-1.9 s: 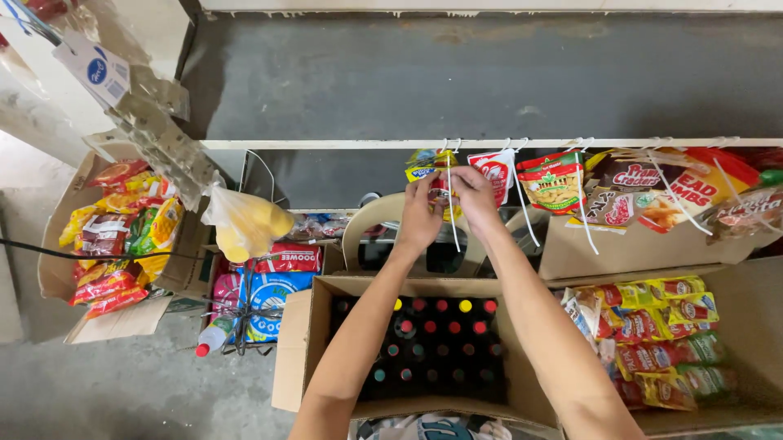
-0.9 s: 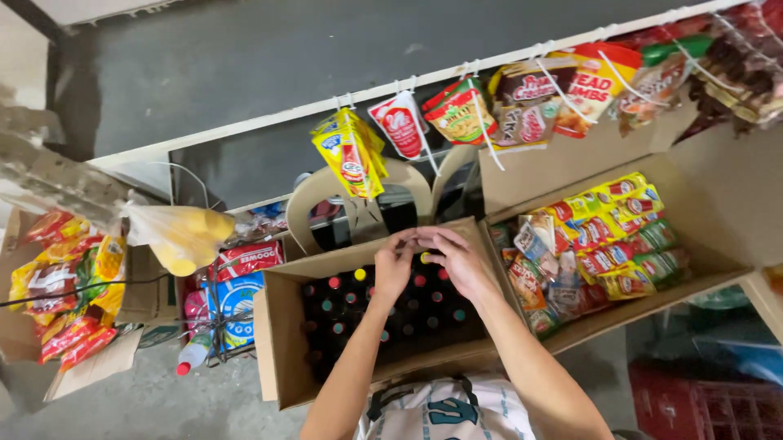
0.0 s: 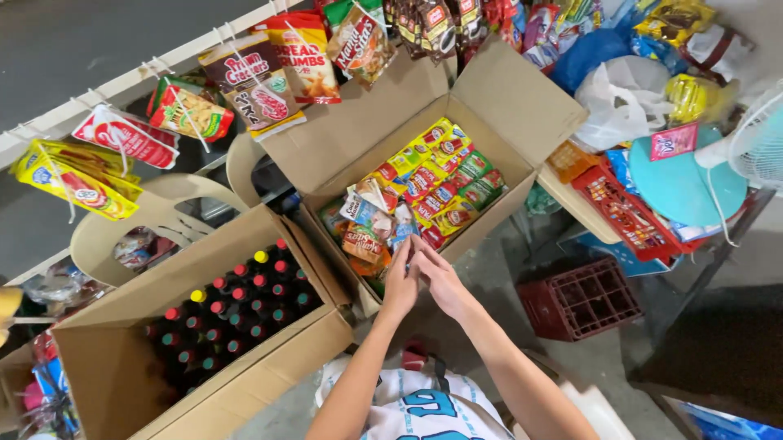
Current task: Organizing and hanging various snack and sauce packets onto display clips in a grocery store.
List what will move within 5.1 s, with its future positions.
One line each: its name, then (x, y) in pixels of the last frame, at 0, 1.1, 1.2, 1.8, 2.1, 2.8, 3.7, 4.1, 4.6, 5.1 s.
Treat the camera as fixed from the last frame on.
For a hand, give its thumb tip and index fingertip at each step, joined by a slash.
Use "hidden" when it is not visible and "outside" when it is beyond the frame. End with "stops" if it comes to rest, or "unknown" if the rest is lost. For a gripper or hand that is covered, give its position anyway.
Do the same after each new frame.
yellow UFC ketchup pouch: (450, 147) (450, 147) (450, 147) (450, 147) (450, 147) (456, 166) (359, 228) (293, 289) (239, 269) (187, 245)
left hand: (417, 258)/(408, 237) (461, 195)/(457, 191) (461, 189)/(458, 187) (454, 156)/(447, 142) (455, 146)/(445, 124) (461, 161)/(457, 167) (347, 222)/(352, 220) (267, 284)/(272, 277) (194, 265)/(209, 256) (134, 239)/(150, 231)
right hand: (421, 253)/(413, 237) (466, 197)/(453, 195) (470, 194)/(454, 197) (480, 145)/(468, 151) (474, 142)/(464, 149) (468, 151)/(462, 155) (378, 246)/(372, 224) (310, 322)/(300, 286) (245, 281)/(235, 264) (165, 206)/(171, 211)

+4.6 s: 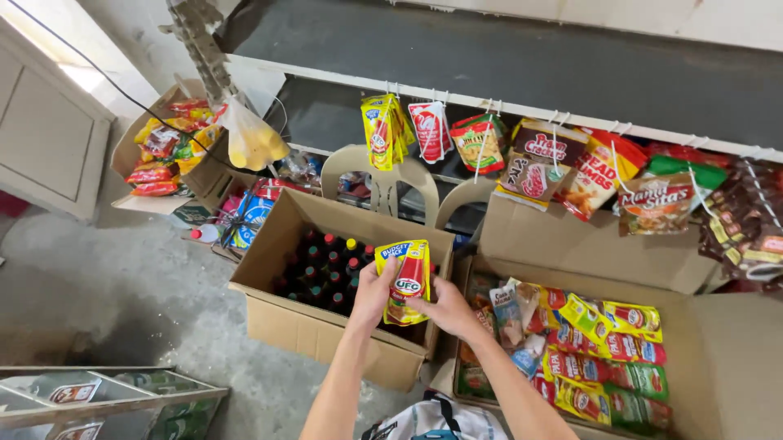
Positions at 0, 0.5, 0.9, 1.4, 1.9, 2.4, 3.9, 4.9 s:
yellow UFC ketchup pouch: (406, 281) (398, 238) (373, 202) (371, 175) (372, 171) (382, 144) (380, 131) (380, 131)
left hand: (392, 258)/(404, 260) (381, 209)/(391, 211) (359, 174)/(361, 173) (357, 142)/(356, 143) (359, 139)/(359, 139) (371, 115)/(366, 113) (385, 206)/(385, 202) (565, 393)/(564, 391)
right hand: (407, 302)/(410, 280) (416, 207)/(414, 212) (379, 180)/(380, 182) (379, 153)/(379, 155) (380, 149)/(380, 152) (385, 127)/(383, 128) (415, 208)/(404, 204) (614, 436)/(592, 411)

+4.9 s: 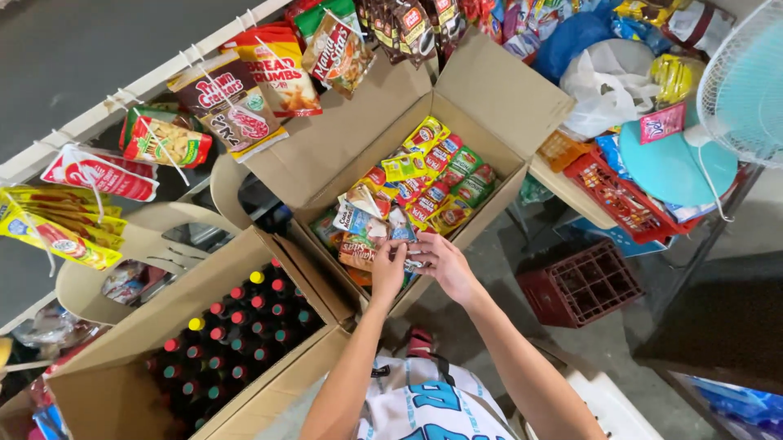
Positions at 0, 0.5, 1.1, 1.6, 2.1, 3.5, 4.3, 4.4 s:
yellow UFC ketchup pouch: (404, 166) (404, 166) (404, 166) (404, 166) (415, 177) (286, 244) (185, 292) (180, 292)
left hand: (403, 245)/(404, 243) (383, 229)/(386, 227) (409, 191)/(406, 187) (403, 172)/(401, 153) (407, 176)/(401, 161) (243, 234)/(263, 224) (152, 284)/(148, 276) (144, 283)/(141, 275)
right hand: (435, 237)/(417, 238) (422, 216)/(408, 219) (450, 184)/(438, 190) (440, 165)/(432, 171) (429, 170)/(431, 168) (300, 274)/(294, 261) (195, 315)/(195, 311) (189, 315)/(188, 311)

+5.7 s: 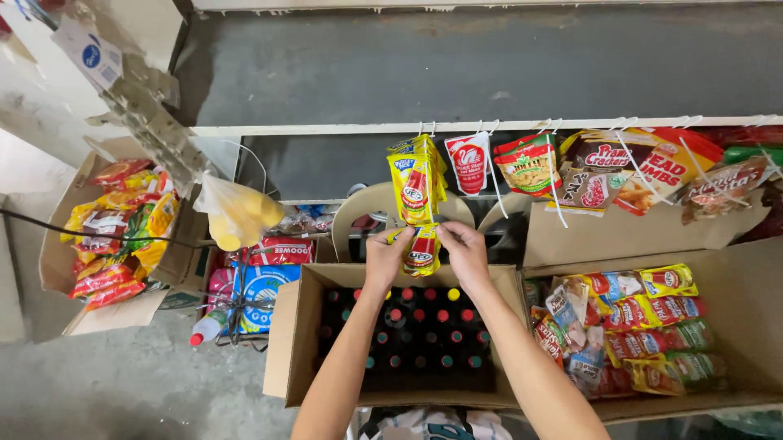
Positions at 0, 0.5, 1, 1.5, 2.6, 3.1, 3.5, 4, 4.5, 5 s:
yellow UFC ketchup pouch: (420, 251) (416, 243) (416, 207) (413, 188) (438, 200) stops
yellow UFC ketchup pouch: (655, 375) (655, 375) (655, 375) (655, 375) (655, 375) (655, 375) (655, 375) (655, 375) (655, 375) (644, 393)
left hand: (411, 229)/(414, 229) (409, 219)/(412, 220) (409, 178)/(404, 178) (409, 174)/(385, 164) (498, 319)/(496, 311) (587, 398)/(584, 387) (606, 425)/(597, 414) (611, 412)/(603, 403) (634, 405)/(624, 400) (625, 394)/(611, 382)
right hand: (438, 227)/(435, 227) (436, 223)/(432, 223) (434, 182)/(432, 184) (431, 166)/(431, 168) (513, 326)/(508, 324) (611, 395)/(604, 389) (631, 415)/(622, 414) (662, 417)/(652, 415) (684, 406)/(682, 404) (661, 400)/(668, 393)

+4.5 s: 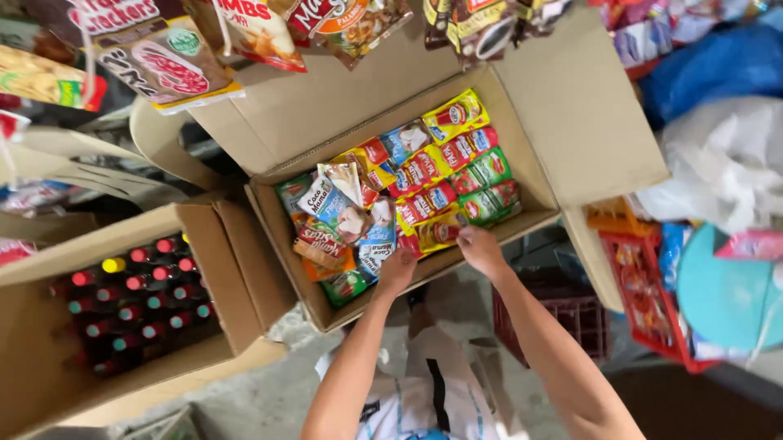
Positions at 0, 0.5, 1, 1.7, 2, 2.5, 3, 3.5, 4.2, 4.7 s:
yellow UFC ketchup pouch: (440, 232) (443, 231) (443, 237) (417, 239) (348, 272) (147, 376) (39, 382) (14, 363) outside outside
left hand: (417, 256)/(413, 253) (430, 238)/(419, 231) (433, 241)/(424, 245) (398, 259)/(383, 250) (342, 292)/(341, 275) (180, 416)/(163, 373) (95, 406)/(78, 372) outside outside outside
right hand: (459, 237)/(461, 234) (462, 230)/(474, 216) (461, 236)/(458, 226) (448, 214)/(444, 212) (374, 230)/(361, 222) (160, 306)/(160, 307) (47, 343)/(46, 341) (12, 310)/(26, 303) outside outside

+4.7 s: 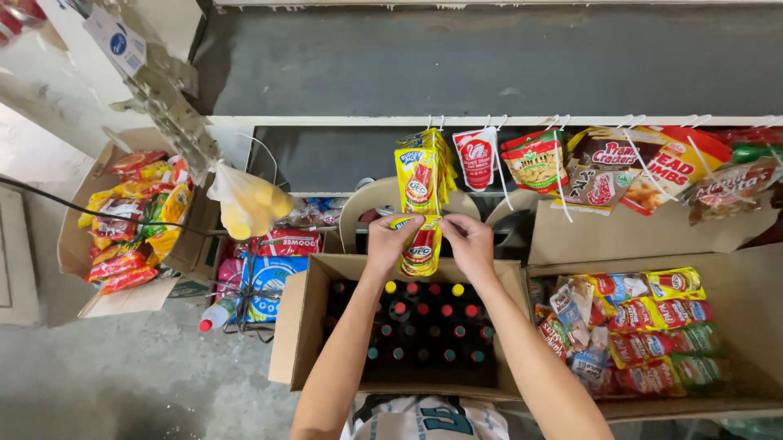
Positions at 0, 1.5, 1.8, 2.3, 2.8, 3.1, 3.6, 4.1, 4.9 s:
yellow UFC ketchup pouch: (418, 246) (418, 199) (416, 200) (412, 203) (410, 192) (405, 200) (389, 205) (389, 205) hidden
left hand: (421, 219)/(421, 216) (412, 206)/(396, 187) (415, 200)/(404, 183) (413, 167)/(398, 164) (419, 198)/(381, 174) (433, 230)/(402, 209) (503, 285)/(480, 261) (608, 375)/(602, 344) (675, 411)/(683, 396)
right hand: (441, 222)/(442, 219) (436, 211)/(437, 208) (437, 209)/(435, 207) (437, 177)/(428, 173) (429, 201)/(431, 184) (470, 246)/(466, 233) (576, 334)/(566, 320) (697, 429)/(678, 410) outside/(722, 438)

